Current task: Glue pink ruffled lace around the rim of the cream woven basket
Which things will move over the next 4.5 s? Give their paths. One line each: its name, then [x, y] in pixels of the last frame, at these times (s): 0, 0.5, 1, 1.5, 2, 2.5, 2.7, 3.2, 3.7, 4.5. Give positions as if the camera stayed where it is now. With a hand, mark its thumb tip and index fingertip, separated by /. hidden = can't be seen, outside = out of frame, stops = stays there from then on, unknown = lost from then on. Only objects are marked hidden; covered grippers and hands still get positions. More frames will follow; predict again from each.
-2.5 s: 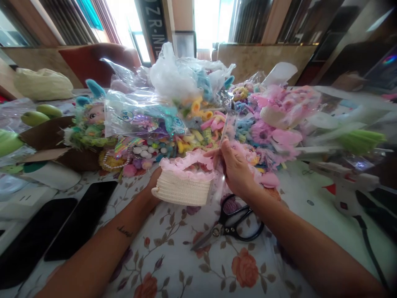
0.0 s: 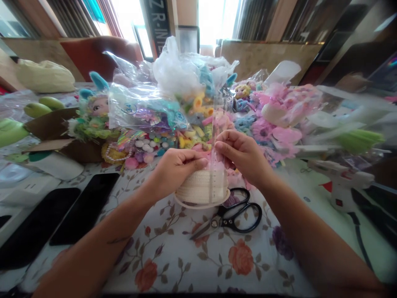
cream woven basket with pink lace: [200, 182] [199, 182] [191, 159] [195, 167] [198, 173] stops
clear plastic ruler: [216, 153] [217, 152] [244, 140] [252, 123] [387, 115] [351, 121] [346, 122] [348, 113] hidden hidden
woven basket with pink feathers and mermaid tail: [290, 103] [290, 103] [290, 103] [290, 103] [290, 103] [297, 101] [296, 103] [278, 92] [220, 126] [234, 125]
left hand: [208, 161]/[205, 169] [208, 161]/[206, 169] [181, 135]/[184, 141] [200, 163]/[202, 161] [274, 115]/[273, 111] [289, 105]/[279, 105] [289, 104]/[281, 104] [265, 89]/[262, 93] [205, 115]/[211, 123] [224, 123]/[215, 115]
right hand: [213, 142]/[220, 149] [213, 142]/[219, 149] [240, 125]/[246, 137] [261, 115]/[259, 117] [359, 106]/[370, 95] [337, 113]/[344, 108] [329, 114]/[336, 110] [322, 113]/[327, 107] [242, 127]/[247, 114] [249, 132]/[251, 137]

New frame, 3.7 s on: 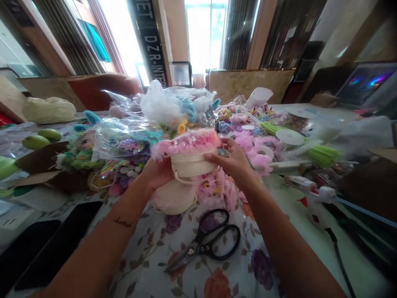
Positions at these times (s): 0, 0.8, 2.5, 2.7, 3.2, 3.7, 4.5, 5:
clear plastic ruler: hidden hidden [227, 186] [258, 171] [217, 155] [218, 158] stops
woven basket with pink feathers and mermaid tail: [189, 154] [200, 153] [168, 146] [172, 149] [181, 157] stops
left hand: [178, 145]/[184, 150] [187, 155]/[185, 145] [147, 139]/[159, 137] unknown
right hand: [207, 155]/[214, 141] [215, 158]/[221, 161] [222, 149]/[228, 157] [267, 126]/[269, 140] [232, 143]/[232, 146] [235, 143]/[234, 145] [233, 144]/[232, 146] [233, 145]/[232, 146]

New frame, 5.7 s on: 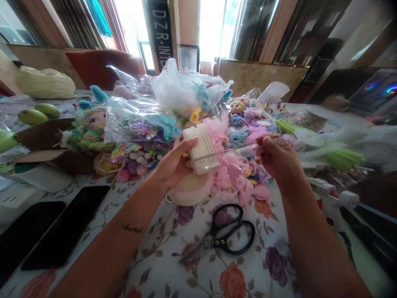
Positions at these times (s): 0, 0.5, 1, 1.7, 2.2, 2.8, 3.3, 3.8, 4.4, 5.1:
clear plastic ruler: [239, 152] [238, 152] [238, 150] [237, 151] [278, 155] [233, 201] [222, 201] [208, 210] [240, 161] [239, 157]
woven basket with pink feathers and mermaid tail: [204, 147] [204, 146] [204, 146] [204, 146] [203, 141] [206, 148] [208, 139] [199, 136] [203, 150] [204, 149]
left hand: [196, 139]/[200, 131] [195, 139]/[201, 132] [195, 140]/[200, 133] [195, 140]/[200, 133] [180, 128]/[201, 134] [187, 136]/[201, 138] [189, 131]/[197, 131] [188, 134]/[189, 123] [182, 133]/[206, 141] [182, 132]/[208, 143]
right hand: [263, 138]/[258, 140] [263, 139]/[258, 140] [262, 138]/[258, 140] [262, 138]/[257, 140] [297, 126]/[284, 140] [230, 160]/[230, 168] [229, 151]/[226, 162] [221, 151]/[218, 161] [261, 140]/[254, 143] [264, 137]/[260, 139]

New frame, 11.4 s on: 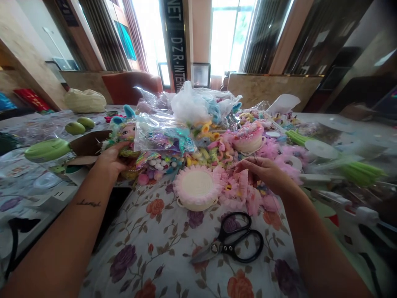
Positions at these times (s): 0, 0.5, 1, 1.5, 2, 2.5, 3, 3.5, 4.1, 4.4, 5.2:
clear plastic ruler: hidden hidden hidden [250, 196] [244, 200] [243, 203] [236, 197] [249, 204] hidden hidden [251, 168]
woven basket with green mermaid doll: [123, 139] [155, 147] [190, 157] [210, 157] [216, 158] [220, 150] [219, 145] [202, 146] [206, 159] [208, 157] [210, 159]
right hand: [239, 162]/[239, 171] [239, 162]/[238, 170] [223, 171]/[217, 166] [229, 161]/[232, 148] [238, 151]/[231, 160] [244, 152]/[239, 164] [233, 155]/[237, 153] [229, 163]/[226, 154] [230, 175]/[218, 154] [229, 173]/[224, 154] [308, 126]/[274, 150]

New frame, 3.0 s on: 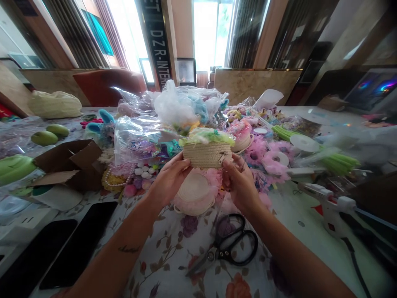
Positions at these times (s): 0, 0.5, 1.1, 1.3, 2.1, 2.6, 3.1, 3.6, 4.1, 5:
clear plastic ruler: [228, 203] [241, 212] hidden hidden [241, 173] [235, 175] [235, 175] [235, 174] [236, 172] [236, 155]
woven basket with green mermaid doll: [208, 150] [190, 152] [195, 167] [197, 165] [200, 164] [205, 170] [205, 171] [205, 171] [199, 160] [209, 171]
left hand: [194, 158]/[200, 148] [170, 150]/[185, 148] [175, 159]/[189, 156] [176, 153]/[195, 154] [178, 152]/[200, 155] [184, 153]/[206, 161] [185, 153]/[206, 161] [185, 153]/[207, 162] [195, 162]/[191, 150] [214, 198]/[201, 158]
right hand: [222, 160]/[227, 156] [218, 170]/[215, 159] [220, 184]/[206, 164] [219, 182]/[211, 164] [294, 127]/[263, 153] [256, 148]/[247, 156] [256, 147]/[248, 155] [256, 146]/[247, 156] [262, 142]/[257, 151] [259, 144]/[254, 152]

